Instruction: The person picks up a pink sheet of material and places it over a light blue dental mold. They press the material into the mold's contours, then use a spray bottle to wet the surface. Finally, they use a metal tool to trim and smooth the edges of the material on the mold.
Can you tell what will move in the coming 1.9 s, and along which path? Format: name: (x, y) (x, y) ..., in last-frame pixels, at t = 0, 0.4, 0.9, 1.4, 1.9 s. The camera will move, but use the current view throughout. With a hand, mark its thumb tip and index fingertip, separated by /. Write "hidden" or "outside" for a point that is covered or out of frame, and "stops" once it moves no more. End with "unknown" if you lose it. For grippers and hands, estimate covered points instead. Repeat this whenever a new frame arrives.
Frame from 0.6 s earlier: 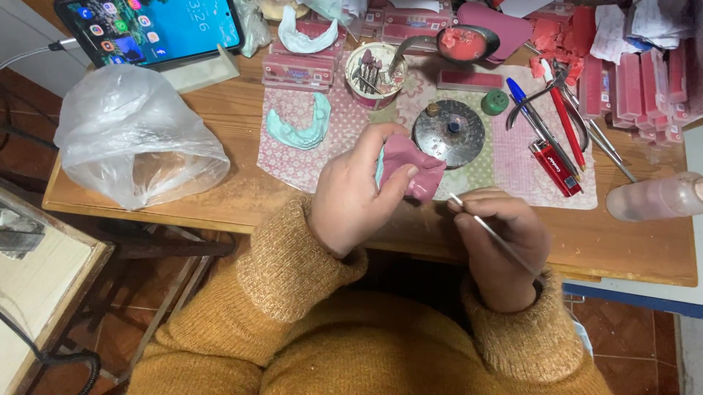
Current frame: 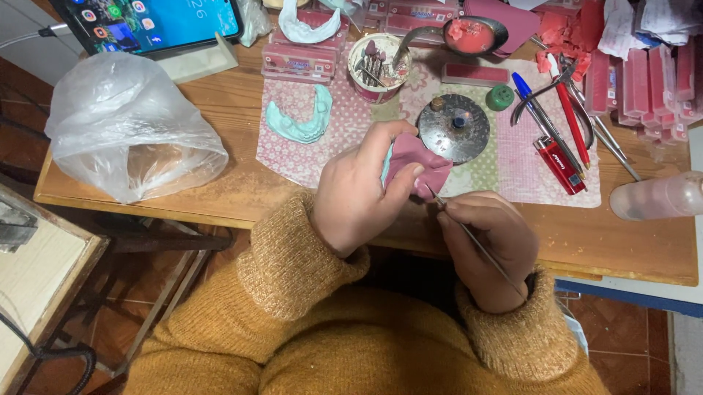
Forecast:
thin metal carving tool: (475, 241) (477, 244) (501, 255) (472, 249) (468, 250)
right hand: (444, 217)/(451, 208) (444, 216)/(452, 211) (477, 221)/(483, 213) (443, 221)/(448, 211) (437, 219)/(441, 213)

